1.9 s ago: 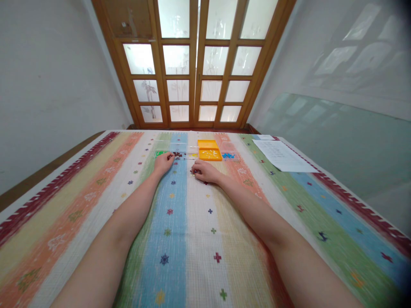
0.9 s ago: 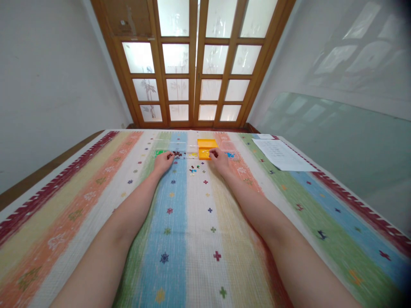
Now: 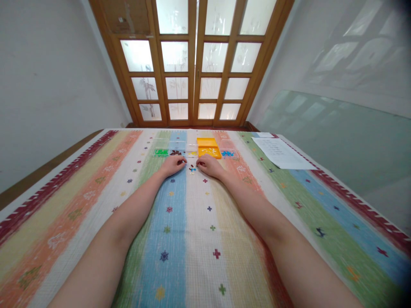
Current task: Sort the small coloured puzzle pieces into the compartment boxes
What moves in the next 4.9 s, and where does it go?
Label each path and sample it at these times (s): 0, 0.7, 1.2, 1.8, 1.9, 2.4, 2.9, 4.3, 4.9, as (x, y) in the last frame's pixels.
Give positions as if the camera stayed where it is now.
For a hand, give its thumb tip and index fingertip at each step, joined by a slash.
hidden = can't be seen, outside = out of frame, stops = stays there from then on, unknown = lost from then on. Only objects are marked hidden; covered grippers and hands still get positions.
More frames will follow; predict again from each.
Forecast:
left hand: (185, 165)/(187, 164) (177, 157)/(180, 156) (170, 153)/(171, 153) (176, 157)/(178, 156) (177, 158)/(180, 157) (178, 158)/(180, 157) (178, 158)/(180, 158) (196, 168)/(197, 168) (166, 152)/(167, 153)
right hand: (199, 165)/(197, 166) (197, 168)/(195, 169) (194, 171)/(191, 172) (204, 156)/(202, 157) (213, 151)/(211, 151) (226, 149)/(222, 147) (202, 167)/(200, 168) (204, 160)/(201, 160) (203, 162)/(199, 162)

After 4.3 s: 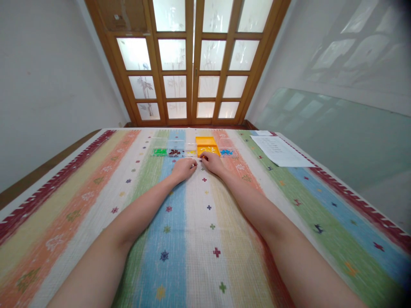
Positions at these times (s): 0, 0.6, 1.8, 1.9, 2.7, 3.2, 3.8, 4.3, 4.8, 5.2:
left hand: (195, 166)/(196, 167) (165, 151)/(166, 152) (167, 151)/(167, 151) (163, 150)/(164, 150) (171, 153)/(172, 153) (174, 156)/(176, 155) stops
right hand: (203, 159)/(200, 159) (202, 160)/(198, 160) (201, 161)/(198, 161) (201, 161)/(198, 161) (196, 171)/(192, 170) (198, 164)/(196, 164) (226, 146)/(223, 144) (195, 174)/(193, 174) stops

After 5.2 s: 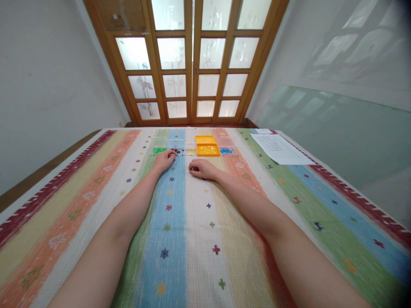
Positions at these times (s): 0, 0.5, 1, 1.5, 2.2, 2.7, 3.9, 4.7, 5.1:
left hand: (174, 156)/(177, 155) (174, 156)/(176, 155) (174, 156)/(177, 155) (184, 161)/(186, 160) (193, 166)/(194, 166) (167, 149)/(167, 149) (190, 168)/(192, 167) (178, 153)/(179, 152) (170, 150)/(170, 150)
right hand: (192, 172)/(190, 172) (210, 149)/(210, 149) (199, 162)/(198, 163) (197, 161)/(195, 161) (199, 160)/(197, 160) (199, 160)/(197, 161) (198, 161)/(196, 161) (198, 161)/(196, 162) (195, 165)/(193, 165)

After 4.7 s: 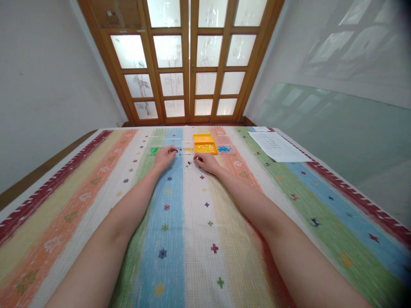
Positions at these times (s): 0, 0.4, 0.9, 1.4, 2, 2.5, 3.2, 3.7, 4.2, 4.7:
left hand: (175, 152)/(176, 152) (167, 150)/(167, 149) (170, 152)/(172, 153) (180, 159)/(181, 159) stops
right hand: (196, 160)/(194, 161) (193, 164)/(191, 164) (189, 171)/(187, 171) (190, 169)/(188, 168) (205, 151)/(203, 151) (203, 153)/(201, 152) (189, 166)/(189, 166) (222, 142)/(220, 144) (197, 164)/(193, 164) (193, 167)/(192, 168)

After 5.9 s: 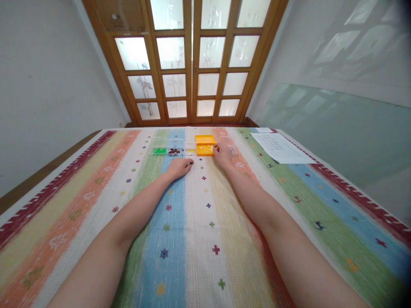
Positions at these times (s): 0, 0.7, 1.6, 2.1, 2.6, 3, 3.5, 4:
small brown puzzle piece: (191, 163) (191, 163) (191, 163) (191, 164) (192, 166) (182, 150) hidden hidden
left hand: (192, 165)/(193, 164) (185, 159)/(186, 158) (183, 159)/(184, 157) (189, 165)/(191, 165) (190, 167)/(192, 166) (180, 153)/(180, 152) (176, 151)/(176, 152) (166, 148)/(168, 148)
right hand: (216, 148)/(214, 149) (205, 155)/(203, 156) (202, 156)/(201, 157) (201, 157)/(200, 158) (201, 158)/(200, 159) (201, 158)/(199, 159) (201, 158)/(199, 159) (211, 147)/(209, 147)

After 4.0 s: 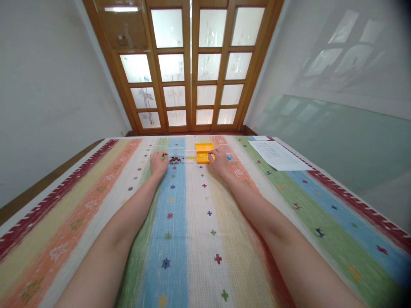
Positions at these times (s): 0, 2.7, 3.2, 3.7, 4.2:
left hand: (167, 156)/(168, 156) (179, 166)/(179, 157) (178, 164)/(179, 156) (184, 165)/(185, 157) (178, 169)/(182, 161)
right hand: (210, 155)/(208, 155) (218, 149)/(213, 148) (214, 164)/(209, 161) (208, 161)/(204, 155) (192, 164)/(190, 158)

